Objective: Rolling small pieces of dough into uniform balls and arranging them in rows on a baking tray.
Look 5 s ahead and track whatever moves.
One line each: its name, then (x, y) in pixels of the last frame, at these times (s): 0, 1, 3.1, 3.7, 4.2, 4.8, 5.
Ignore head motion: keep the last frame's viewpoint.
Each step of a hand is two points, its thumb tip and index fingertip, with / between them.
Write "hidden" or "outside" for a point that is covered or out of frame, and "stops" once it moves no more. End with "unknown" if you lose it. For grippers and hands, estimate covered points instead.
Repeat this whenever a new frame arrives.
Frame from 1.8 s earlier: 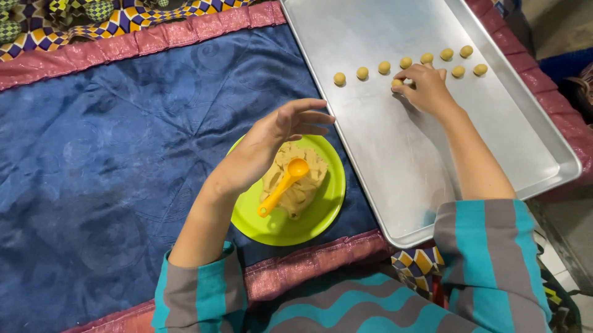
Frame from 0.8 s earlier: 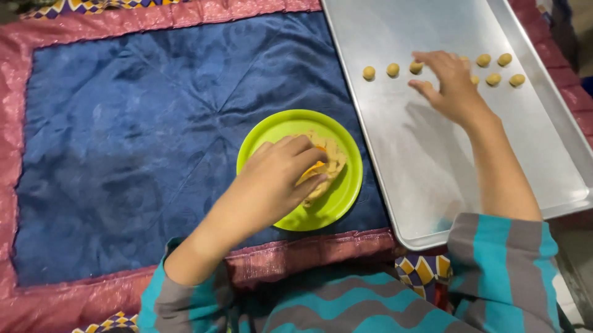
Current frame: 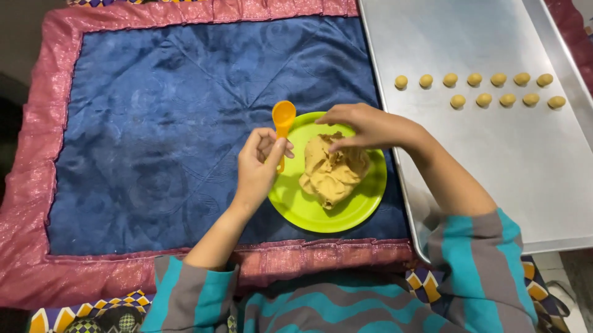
orange plastic measuring spoon: (282, 132) (288, 137) (296, 140) stops
left hand: (284, 142)/(282, 139) (286, 143)/(285, 141) (294, 147)/(292, 144) stops
right hand: (330, 151)/(321, 128) (341, 157)/(337, 143) (334, 158)/(331, 148) (328, 163)/(329, 155) (323, 167)/(334, 155) (334, 165)/(329, 143) (338, 156)/(333, 134)

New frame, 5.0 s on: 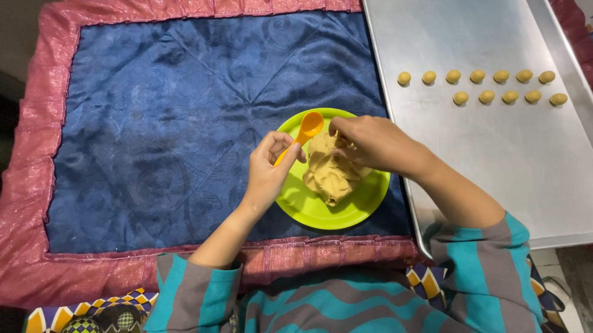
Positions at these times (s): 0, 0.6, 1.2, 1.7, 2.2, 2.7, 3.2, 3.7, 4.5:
small piece of yellow dough: hidden hidden hidden hidden hidden (343, 113) (341, 104) (347, 104) (332, 132)
right hand: (342, 154)/(337, 132) (347, 136)/(336, 133) (332, 170)/(334, 140) (343, 160)/(334, 141) (349, 150)/(336, 137) (350, 113)/(332, 108) (356, 116)/(332, 96) (345, 107)/(335, 99) (325, 134)/(320, 131)

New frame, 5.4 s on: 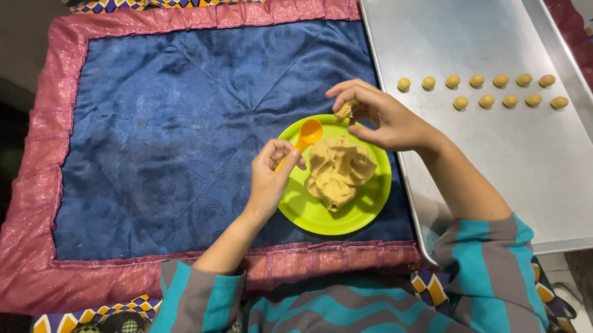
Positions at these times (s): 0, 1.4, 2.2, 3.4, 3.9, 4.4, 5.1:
orange plastic measuring spoon: (300, 145) (301, 144) (300, 146) (311, 161) (310, 160) (311, 161) (306, 161)
small piece of yellow dough: (346, 110) (357, 103) (326, 132) (328, 144) (329, 143) (328, 146) (323, 142)
left hand: (297, 151)/(296, 150) (298, 151)/(297, 149) (299, 151)/(298, 149) (312, 167)/(307, 160) (312, 164)/(308, 157) (313, 166)/(308, 159) (308, 166)/(304, 159)
right hand: (347, 126)/(336, 111) (344, 111)/(338, 79) (329, 132)/(312, 119) (325, 147)/(314, 143) (325, 148)/(313, 141) (325, 129)/(321, 133) (315, 154)/(307, 131)

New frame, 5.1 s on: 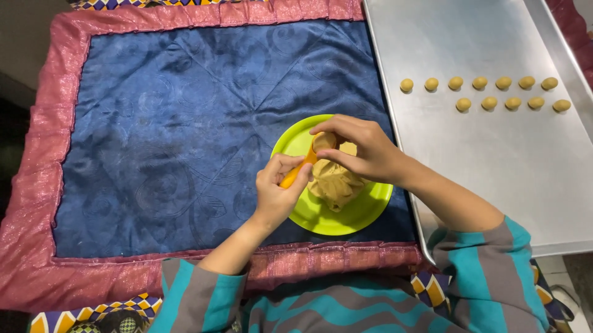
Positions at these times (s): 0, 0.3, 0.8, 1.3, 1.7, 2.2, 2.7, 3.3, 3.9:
orange plastic measuring spoon: (308, 161) (309, 163) (312, 165) (337, 168) (337, 179) stops
small piece of yellow dough: (325, 142) (327, 145) (348, 129) (372, 111) (373, 105) (331, 101) hidden hidden hidden
left hand: (310, 166)/(306, 159) (312, 167)/(309, 162) (313, 168)/(312, 163) (338, 158)/(325, 121) (308, 93)/(304, 8) (361, 80)/(359, 60) (352, 117)/(405, 90) (335, 93)/(380, 76) (375, 116)/(412, 95)
right hand: (318, 154)/(310, 131) (318, 151)/(308, 138) (326, 144)/(317, 133) (370, 103)/(355, 112) (360, 120)/(357, 90) (359, 127)/(370, 66) (349, 221)/(304, 142) (356, 197)/(323, 118) (364, 189)/(329, 110)

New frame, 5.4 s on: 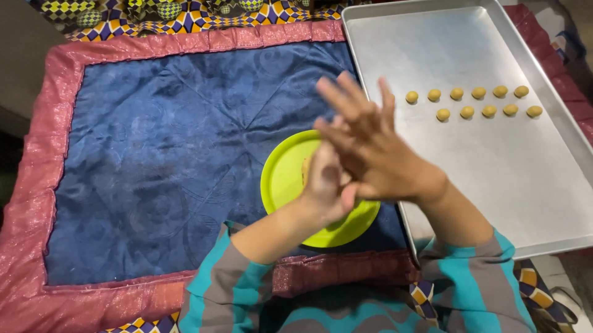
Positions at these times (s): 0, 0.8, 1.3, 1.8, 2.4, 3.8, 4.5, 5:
left hand: (353, 176)/(371, 104) (333, 113)/(370, 94) (341, 126)/(382, 108) (364, 136)/(402, 124) (356, 138)/(378, 125) (345, 204)/(383, 132) (301, 145)/(357, 121) (308, 164)/(363, 156)
right hand: (346, 220)/(306, 138) (333, 229)/(289, 161) (337, 252)/(283, 187) (348, 232)/(299, 167) (333, 233)/(287, 165) (346, 220)/(306, 147) (339, 230)/(298, 161) (339, 224)/(297, 152)

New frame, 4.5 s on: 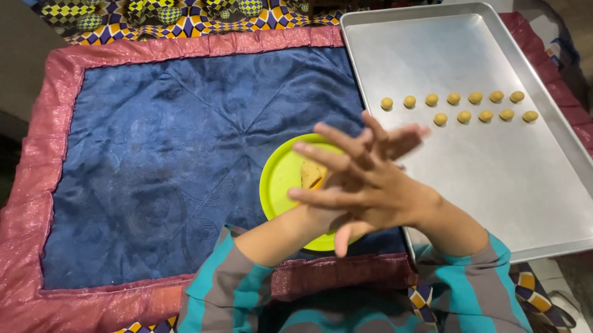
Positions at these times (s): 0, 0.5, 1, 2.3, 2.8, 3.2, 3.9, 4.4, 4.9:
left hand: (301, 146)/(356, 122) (308, 165)/(362, 157) (355, 140)/(382, 108) (367, 146)/(412, 102) (376, 180)/(387, 131) (367, 191)/(384, 126) (332, 184)/(358, 123) (364, 142)/(389, 130) (352, 143)/(369, 132)
right hand: (338, 230)/(297, 162) (339, 224)/(297, 153) (336, 208)/(303, 136) (335, 227)/(291, 158) (340, 221)/(297, 153) (338, 242)/(285, 182) (333, 241)/(281, 176) (336, 210)/(300, 145) (332, 207)/(297, 139)

